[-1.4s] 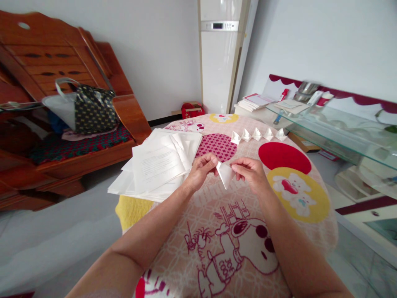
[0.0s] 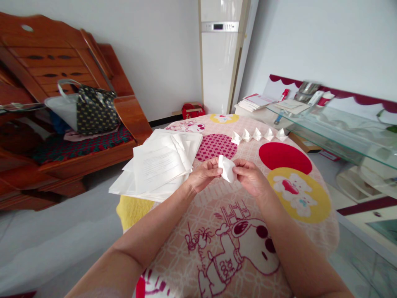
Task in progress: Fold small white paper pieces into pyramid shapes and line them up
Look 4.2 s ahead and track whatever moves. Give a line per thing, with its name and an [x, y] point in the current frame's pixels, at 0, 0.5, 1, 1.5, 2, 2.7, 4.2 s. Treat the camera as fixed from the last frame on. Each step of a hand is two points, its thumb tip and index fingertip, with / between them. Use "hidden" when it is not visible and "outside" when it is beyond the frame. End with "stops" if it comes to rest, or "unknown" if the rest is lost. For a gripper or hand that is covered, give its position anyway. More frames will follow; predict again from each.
left hand: [225, 171]/[225, 168] [223, 174]/[225, 167] [221, 165]/[223, 166] [223, 168]/[232, 170] [225, 169]/[236, 170] [222, 163]/[216, 167] [227, 171]/[220, 170]
right hand: [232, 170]/[233, 168] [231, 176]/[223, 161] [229, 177]/[224, 153] [229, 178]/[226, 150] [231, 174]/[228, 150] [232, 168]/[229, 157] [229, 172]/[233, 179]

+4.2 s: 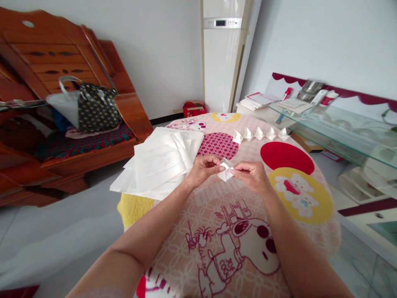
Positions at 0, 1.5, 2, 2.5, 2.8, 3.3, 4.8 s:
small folded white paper: [226, 171] [225, 169] [225, 169] [228, 179] [235, 172] [237, 179] [234, 170]
left hand: [228, 170]/[221, 169] [222, 162]/[214, 166] [223, 162]/[214, 165] [228, 172]/[222, 175] [226, 166]/[224, 172] [230, 181]/[225, 180] [228, 165]/[223, 172]
right hand: [231, 172]/[234, 178] [231, 168]/[231, 160] [233, 166]/[233, 171] [228, 172]/[230, 176] [238, 167]/[239, 169] [237, 170]/[239, 171] [239, 164]/[241, 165]

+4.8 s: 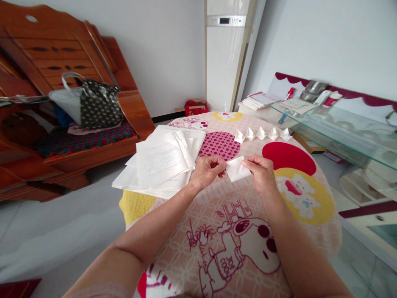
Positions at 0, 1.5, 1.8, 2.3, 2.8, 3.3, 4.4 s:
small folded white paper: [236, 169] [233, 171] [230, 180] [224, 172] [226, 173] [230, 165] [226, 182]
left hand: [230, 164]/[224, 171] [234, 165]/[225, 178] [235, 173]/[226, 178] [226, 161]/[218, 168] [226, 164]/[220, 170] [229, 170]/[225, 172] [217, 187]/[222, 185]
right hand: [241, 163]/[243, 165] [239, 165]/[240, 167] [232, 171]/[234, 174] [228, 170]/[231, 177] [230, 171]/[235, 178] [232, 167]/[233, 169] [233, 187]/[228, 187]

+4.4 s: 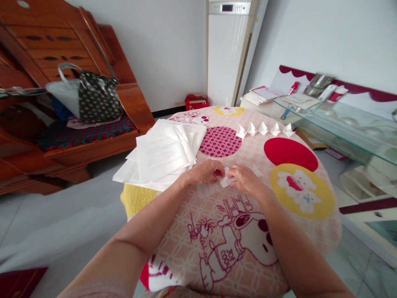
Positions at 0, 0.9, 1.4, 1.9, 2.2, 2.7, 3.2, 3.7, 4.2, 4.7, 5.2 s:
left hand: [217, 182]/[223, 180] [222, 183]/[225, 183] [223, 176]/[222, 179] [225, 176]/[222, 178] [226, 176]/[223, 177] [225, 170]/[222, 173] [224, 171]/[221, 173] [224, 171]/[221, 173] [225, 171]/[221, 173] [224, 171]/[221, 173] [222, 169]/[217, 176]
right hand: [234, 183]/[229, 182] [235, 181]/[235, 188] [236, 179]/[237, 185] [233, 178]/[236, 184] [234, 178]/[237, 184] [235, 176]/[238, 182] [239, 179]/[240, 184] [239, 179]/[239, 184] [239, 177]/[241, 179] [240, 180]/[240, 180] [231, 173]/[227, 172]

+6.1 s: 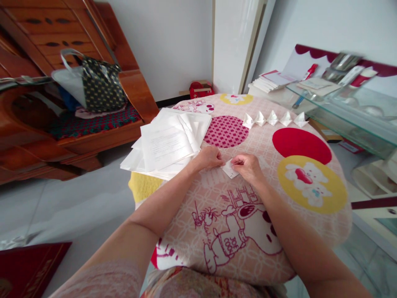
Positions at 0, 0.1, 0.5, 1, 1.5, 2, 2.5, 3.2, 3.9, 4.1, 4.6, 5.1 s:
left hand: [222, 163]/[217, 166] [221, 162]/[217, 166] [220, 163]/[218, 166] [224, 166]/[223, 166] [225, 163]/[222, 166] [225, 164]/[222, 166] [222, 163]/[218, 169] [220, 165]/[220, 165] [229, 163]/[227, 164] [234, 160]/[228, 162] [240, 159]/[233, 161] [236, 156]/[231, 160]
right hand: [233, 167]/[231, 165] [232, 167]/[230, 165] [229, 167]/[230, 165] [235, 165]/[231, 163] [236, 162]/[239, 169] [236, 162]/[236, 166] [237, 162]/[236, 165] [237, 162]/[236, 165] [237, 163]/[237, 165] [235, 164]/[237, 168] [238, 169]/[237, 172] [241, 161]/[243, 169]

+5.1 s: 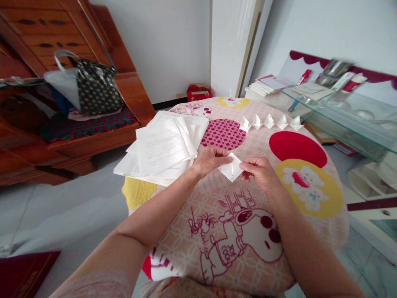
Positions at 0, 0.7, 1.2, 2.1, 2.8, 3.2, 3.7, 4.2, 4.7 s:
small folded white paper: [231, 167] [231, 170] [231, 168] [233, 163] [242, 159] [242, 163] [238, 165] [229, 175] [232, 173]
left hand: [233, 160]/[228, 164] [234, 160]/[228, 163] [235, 157]/[227, 160] [233, 152]/[226, 157] [236, 162]/[230, 164] [237, 163]/[233, 162] [225, 163]/[228, 164] [222, 180]/[225, 176] [223, 175]/[225, 177]
right hand: [238, 165]/[241, 174] [238, 167]/[240, 173] [241, 165]/[241, 170] [246, 156]/[243, 161] [244, 158]/[244, 161] [242, 164]/[243, 165] [242, 165]/[239, 172] [234, 180]/[233, 184] [238, 176]/[238, 181]

